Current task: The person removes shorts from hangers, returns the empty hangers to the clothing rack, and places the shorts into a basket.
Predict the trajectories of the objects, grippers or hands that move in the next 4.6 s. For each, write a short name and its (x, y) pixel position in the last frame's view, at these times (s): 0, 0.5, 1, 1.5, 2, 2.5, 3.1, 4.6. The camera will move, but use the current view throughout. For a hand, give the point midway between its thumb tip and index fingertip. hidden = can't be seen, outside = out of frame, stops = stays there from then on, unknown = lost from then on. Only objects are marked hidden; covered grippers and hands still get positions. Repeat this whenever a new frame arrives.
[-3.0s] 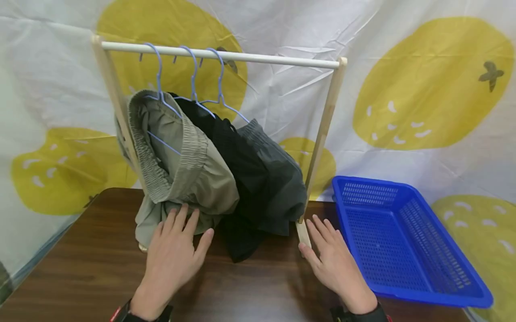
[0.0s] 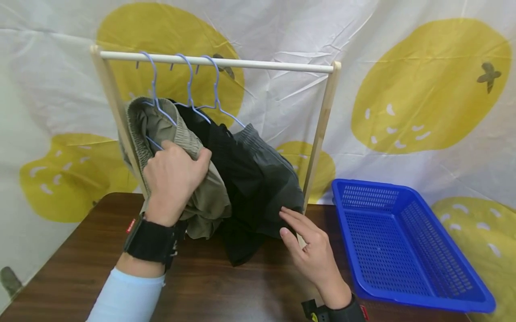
khaki shorts: (184, 170) (187, 178) (188, 180) (189, 179) (190, 178) (190, 179) (190, 179) (182, 200)
light blue wire hanger: (158, 114) (155, 112) (152, 111) (150, 109) (154, 106) (157, 102) (152, 107) (175, 153)
left hand: (192, 156) (189, 154) (184, 148) (182, 145) (184, 144) (185, 143) (188, 155) (220, 197)

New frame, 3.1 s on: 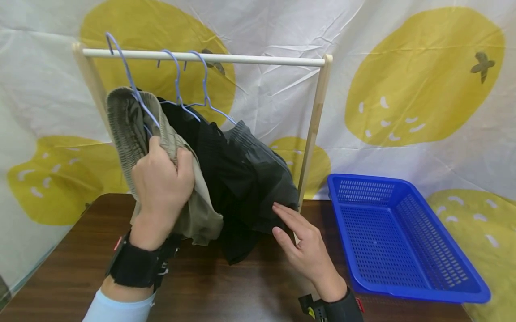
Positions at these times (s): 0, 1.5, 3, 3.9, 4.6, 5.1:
khaki shorts: (181, 179) (174, 200) (194, 213) (216, 218) (238, 231) (251, 231)
light blue wire hanger: (139, 106) (165, 153) (206, 186) (232, 193) (249, 191) (258, 188)
left hand: (177, 154) (212, 196) (255, 212) (256, 208) (205, 186) (217, 193)
right hand: (269, 214) (270, 215) (268, 218) (296, 213) (313, 208) (323, 207)

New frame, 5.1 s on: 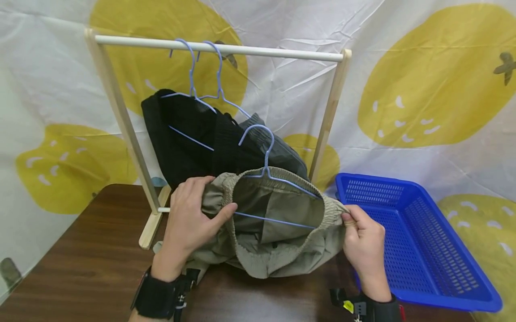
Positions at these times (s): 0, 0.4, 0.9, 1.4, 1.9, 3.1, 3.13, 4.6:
khaki shorts: (258, 228) (259, 229) (259, 235) (259, 236) (260, 237) (255, 240) stops
light blue wire hanger: (266, 185) (267, 187) (266, 193) (264, 195) (267, 196) (273, 205) (273, 205) (279, 201)
left hand: (225, 189) (223, 194) (220, 198) (213, 198) (216, 198) (220, 202) (220, 202) (226, 197)
right hand: (331, 207) (332, 207) (327, 209) (322, 210) (324, 205) (299, 208) stops

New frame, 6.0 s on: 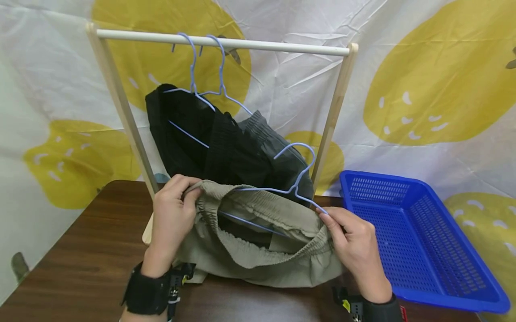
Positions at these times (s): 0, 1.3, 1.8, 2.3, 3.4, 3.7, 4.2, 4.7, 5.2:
khaki shorts: (256, 241) (252, 238) (252, 239) (253, 239) (254, 241) (256, 244) (259, 246) (260, 248) (261, 253)
light blue wire hanger: (287, 200) (288, 202) (291, 200) (293, 199) (298, 194) (294, 194) stops
left hand: (202, 183) (180, 178) (176, 180) (177, 182) (184, 184) (190, 187) (206, 191) (221, 199) (225, 206)

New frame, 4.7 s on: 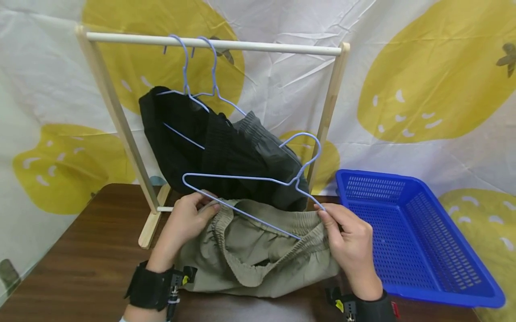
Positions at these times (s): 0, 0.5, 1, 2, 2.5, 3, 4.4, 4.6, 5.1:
khaki shorts: (256, 249) (257, 254) (258, 256) (259, 256) (258, 258) (261, 266) stops
light blue wire hanger: (288, 192) (288, 192) (286, 193) (276, 202) (272, 205) (266, 200) (249, 186) (249, 184) (252, 176)
left hand: (217, 200) (221, 207) (219, 195) (228, 188) (224, 192) (218, 189) (201, 177) (201, 176) (196, 172)
right hand: (310, 205) (309, 205) (307, 206) (300, 210) (296, 216) (297, 217) (311, 216) stops

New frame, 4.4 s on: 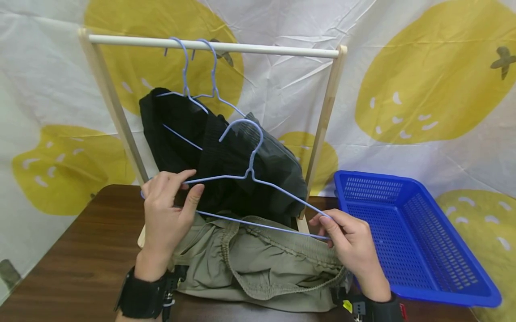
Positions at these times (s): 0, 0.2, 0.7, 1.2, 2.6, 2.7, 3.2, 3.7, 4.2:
light blue wire hanger: (248, 186) (248, 184) (251, 176) (273, 154) (344, 131) (342, 130) (321, 119) (310, 110) (300, 101)
left hand: (201, 177) (200, 176) (196, 173) (191, 169) (201, 172) stops
right hand: (309, 216) (309, 215) (310, 213) (323, 206) (363, 198) (359, 197) (347, 183) (341, 172) (337, 158)

